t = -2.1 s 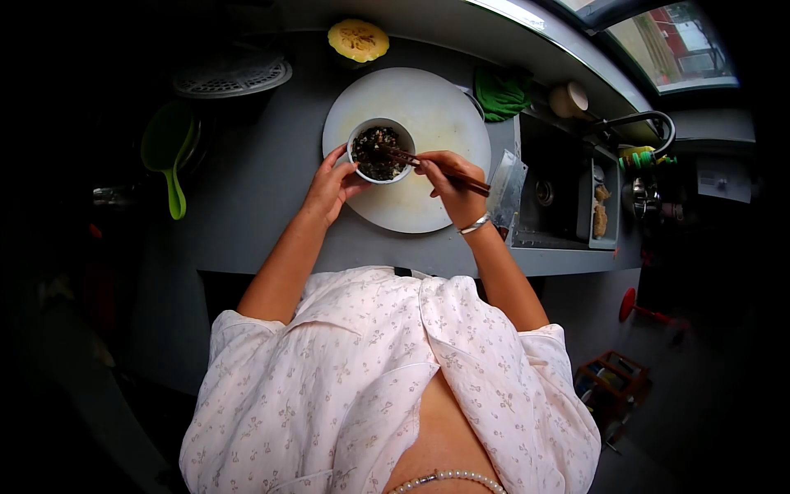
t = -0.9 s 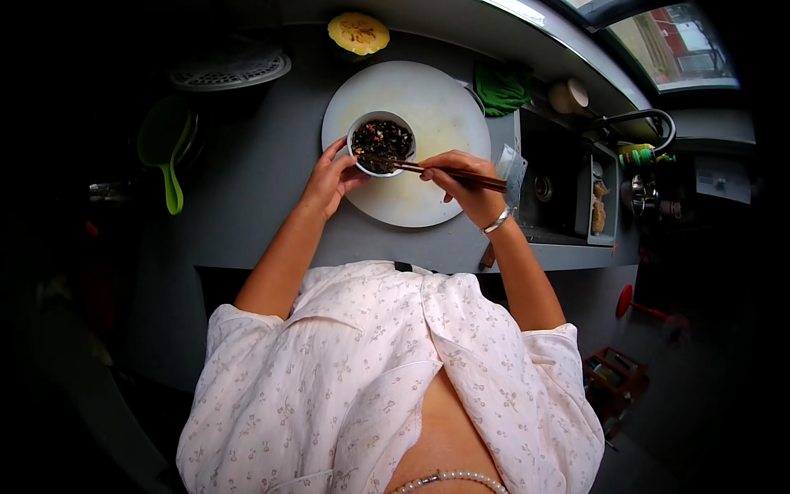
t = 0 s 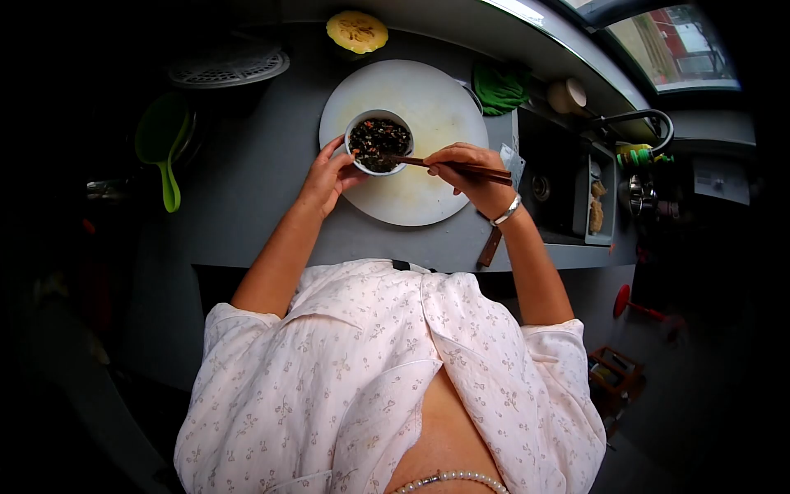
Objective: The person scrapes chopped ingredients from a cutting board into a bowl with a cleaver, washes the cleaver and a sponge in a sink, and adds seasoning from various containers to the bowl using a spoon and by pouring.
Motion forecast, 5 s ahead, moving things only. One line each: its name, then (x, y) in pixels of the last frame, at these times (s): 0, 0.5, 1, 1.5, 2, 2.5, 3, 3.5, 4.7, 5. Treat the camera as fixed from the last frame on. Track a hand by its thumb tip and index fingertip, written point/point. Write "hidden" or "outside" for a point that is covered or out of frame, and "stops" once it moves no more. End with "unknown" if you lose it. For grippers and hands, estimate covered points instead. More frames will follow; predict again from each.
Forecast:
pair of brown wooden chopsticks: (451, 167) (444, 148) (445, 167) (448, 157) (453, 148) (438, 171) (434, 155) (426, 176) (421, 182) (456, 161)
right hand: (435, 167)/(431, 162) (432, 150)/(426, 146) (432, 159)/(432, 155) (434, 146)/(431, 152) (450, 133)/(439, 136) (416, 163)/(409, 158) (419, 151)/(416, 141) (410, 176)/(406, 166) (412, 180)/(406, 174) (447, 155)/(440, 148)

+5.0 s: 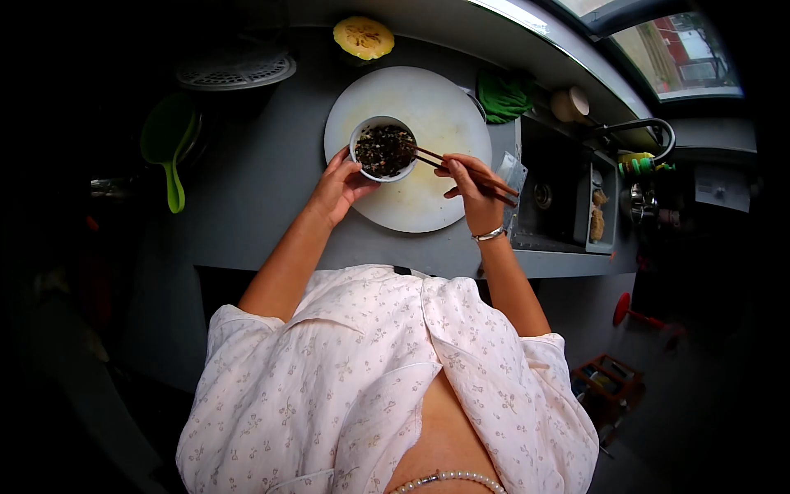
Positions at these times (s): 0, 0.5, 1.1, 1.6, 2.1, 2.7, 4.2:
pair of brown wooden chopsticks: (459, 169) (430, 183) (443, 159) (454, 166) (452, 160) (450, 179) (422, 175)
right hand: (451, 163)/(444, 156) (415, 178)/(412, 170) (431, 155)/(430, 148) (451, 156)/(443, 155) (447, 148)/(438, 145) (448, 168)/(440, 167) (411, 171)/(409, 164)

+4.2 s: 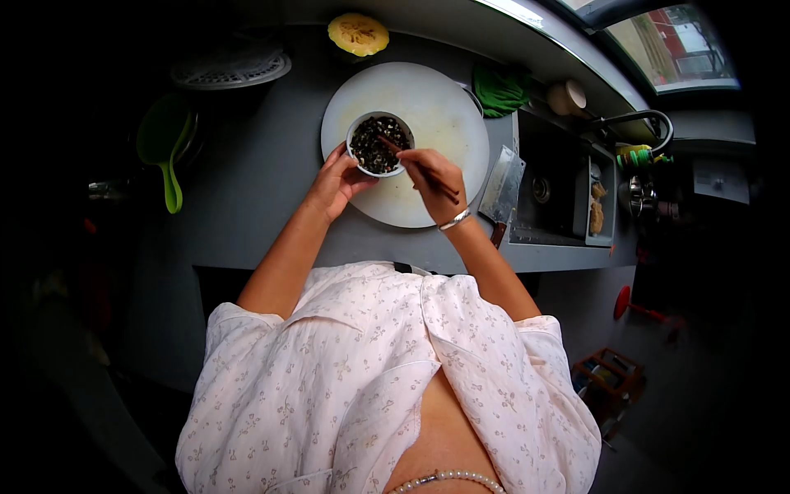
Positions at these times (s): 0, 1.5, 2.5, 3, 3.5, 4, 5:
small white bowl of chopped ingredients: (380, 144) (378, 148) (372, 153) (365, 158) (357, 154) (360, 151) (366, 153)
pair of brown wooden chopsticks: (420, 169) (427, 165) (422, 176) (453, 153) (456, 158) (445, 155) (435, 189)
left hand: (356, 160)/(357, 140) (361, 173)/(362, 146) (352, 179)/(354, 146) (343, 181)/(350, 152) (338, 178)/(343, 147) (346, 174)/(345, 143) (346, 176)/(350, 146)
right hand: (409, 165)/(406, 158) (416, 166)/(413, 157) (410, 175)/(406, 167) (428, 153)/(424, 150) (432, 154)/(432, 150) (423, 142)/(413, 143) (421, 193)/(414, 186)

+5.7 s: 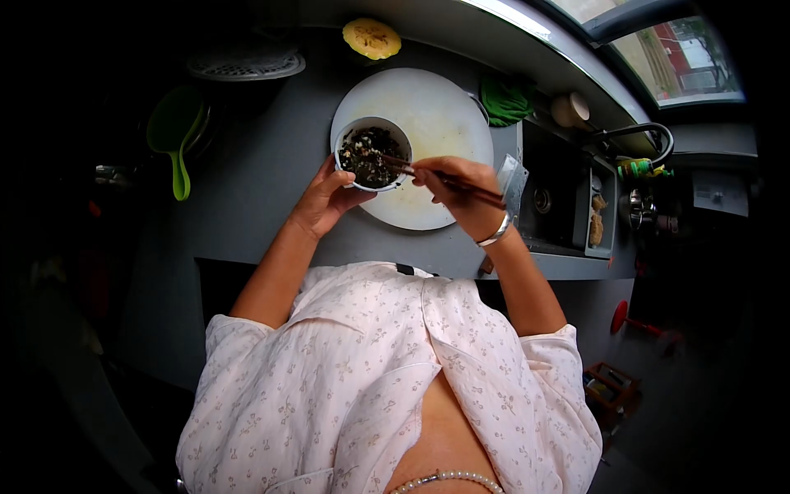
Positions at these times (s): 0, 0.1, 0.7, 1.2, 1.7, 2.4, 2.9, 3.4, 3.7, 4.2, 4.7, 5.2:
small white bowl of chopped ingredients: (374, 153) (374, 156) (368, 150) (377, 153) (373, 154) (367, 148) (372, 148) (371, 149) (366, 146) (364, 145) (368, 142) (360, 142)
pair of brown wooden chopsticks: (444, 179) (454, 163) (444, 169) (463, 165) (467, 155) (453, 167) (443, 172) (471, 160) (448, 184) (469, 166) (455, 169) (454, 167)
left hand: (355, 175)/(358, 146) (355, 177)/(358, 148) (357, 171)/(352, 145) (364, 177)/(356, 145) (356, 178)/(357, 147) (349, 170)/(354, 140) (353, 169)/(357, 138) (350, 171)/(356, 139) (349, 169)/(353, 137) (346, 168)/(352, 140) (348, 166)/(352, 138) (339, 168)/(348, 143)
right hand: (422, 177)/(419, 168) (429, 157)/(426, 149) (440, 156)/(431, 159) (467, 154)/(456, 153) (455, 140)/(444, 140) (438, 159)/(432, 153) (426, 167)/(420, 159) (446, 160)/(441, 154) (428, 171)/(426, 162) (469, 158)/(458, 152) (469, 159)/(457, 155) (477, 162)/(465, 157)

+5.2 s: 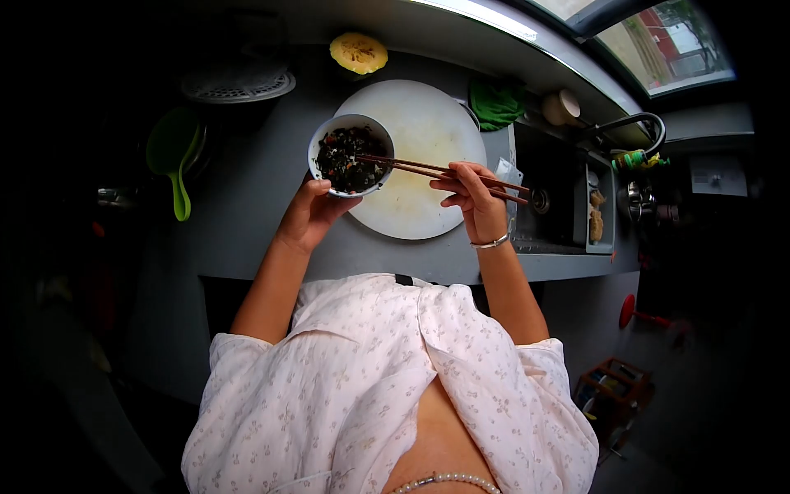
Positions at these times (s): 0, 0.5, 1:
right hand: (467, 167)/(454, 164) (488, 166)/(471, 160) (498, 159)/(481, 160)

